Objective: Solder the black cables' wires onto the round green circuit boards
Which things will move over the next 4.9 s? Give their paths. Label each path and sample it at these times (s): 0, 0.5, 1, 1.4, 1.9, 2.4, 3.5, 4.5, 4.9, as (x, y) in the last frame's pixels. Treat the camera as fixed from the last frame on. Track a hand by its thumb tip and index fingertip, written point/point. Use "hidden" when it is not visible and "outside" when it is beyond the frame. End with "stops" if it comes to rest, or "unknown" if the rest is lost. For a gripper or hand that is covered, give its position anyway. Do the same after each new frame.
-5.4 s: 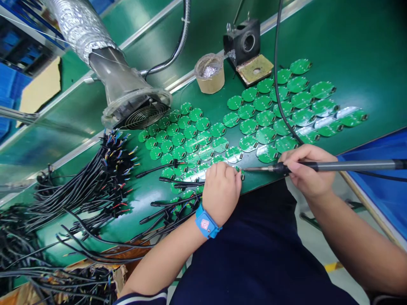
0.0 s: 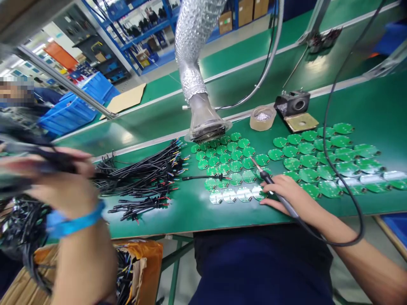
soldering iron: (280, 197) (286, 201) (287, 229) (277, 234) (276, 238) (271, 251) (268, 261) (273, 261) (265, 259)
bunch of black cables: (152, 168) (202, 175) stops
right hand: (263, 202)/(264, 193) (269, 203)/(267, 194) (270, 220)/(261, 220) (263, 222)/(251, 218) (263, 229)/(251, 218) (255, 240)/(246, 233) (251, 245)/(244, 237) (257, 246)/(250, 241) (249, 244)/(241, 238)

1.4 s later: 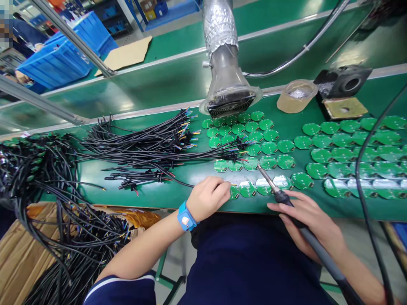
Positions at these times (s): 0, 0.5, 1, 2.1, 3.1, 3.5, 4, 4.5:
soldering iron: (302, 227) (303, 232) (295, 244) (286, 252) (292, 254) (284, 250) (270, 249) (293, 223)
left hand: (227, 189)/(230, 186) (223, 192)/(228, 187) (229, 197)/(228, 200) (230, 198)/(226, 202) (230, 198)/(226, 201) (230, 198)/(226, 203) (229, 196)/(228, 199) (228, 194)/(228, 198)
right hand: (282, 212)/(273, 206) (282, 218)/(276, 206) (272, 229)/(265, 221) (263, 232)/(258, 223) (271, 234)/(263, 228) (263, 231)/(254, 224) (252, 231)/(248, 220) (272, 208)/(269, 206)

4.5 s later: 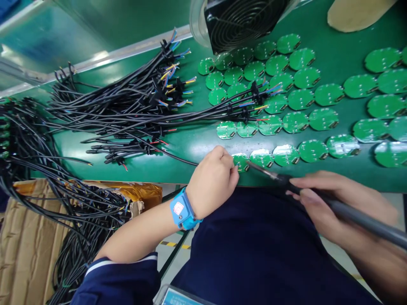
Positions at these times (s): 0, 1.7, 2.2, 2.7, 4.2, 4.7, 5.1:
soldering iron: (331, 205) (370, 198) (379, 194) hidden (360, 238) (328, 237) (336, 233)
black cable: (181, 159) (181, 149) (192, 159) stops
black cable: hidden hidden (180, 120) (185, 138) (198, 146) stops
left hand: (234, 167)/(234, 171) (233, 161)/(232, 170) (244, 113)/(241, 110) (252, 133)/(256, 132) (259, 168)/(255, 172) (260, 164)/(256, 168) (259, 163)/(257, 167)
right hand: (297, 185)/(292, 181) (349, 195)/(349, 187) (341, 183)/(350, 167) unknown

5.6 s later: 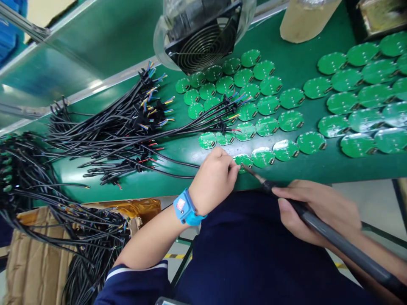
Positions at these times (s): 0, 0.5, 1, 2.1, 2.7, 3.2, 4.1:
soldering iron: (315, 222) (338, 215) (360, 209) (366, 223) (357, 224) (365, 223) (364, 213)
black cable: hidden hidden (175, 134) (199, 158) stops
left hand: (237, 165)/(236, 173) (235, 165)/(233, 173) (229, 120)/(229, 119) (266, 166)/(265, 171) (263, 165)/(262, 169) (263, 165)/(261, 168) (259, 161)/(260, 164)

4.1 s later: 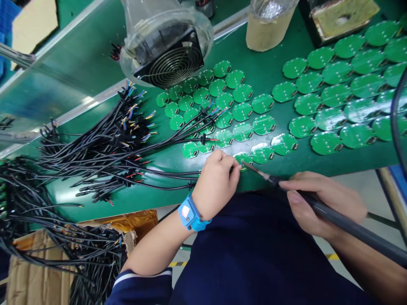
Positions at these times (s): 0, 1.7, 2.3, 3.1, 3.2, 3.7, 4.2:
soldering iron: (324, 212) hidden (370, 211) (363, 217) (370, 215) (350, 221) (358, 208)
black cable: (180, 173) (191, 172) stops
black cable: hidden (162, 146) (196, 156) stops
left hand: (238, 167)/(239, 170) (217, 106)/(219, 108) (264, 162)/(261, 165) (263, 162)/(259, 165) (263, 162)/(258, 165) (261, 159)/(257, 165) (261, 157)/(259, 161)

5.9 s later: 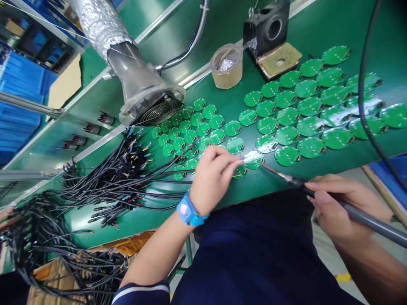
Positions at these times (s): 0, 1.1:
black cable: (180, 171) (195, 173)
left hand: (238, 161)/(240, 158) (254, 166)/(252, 171)

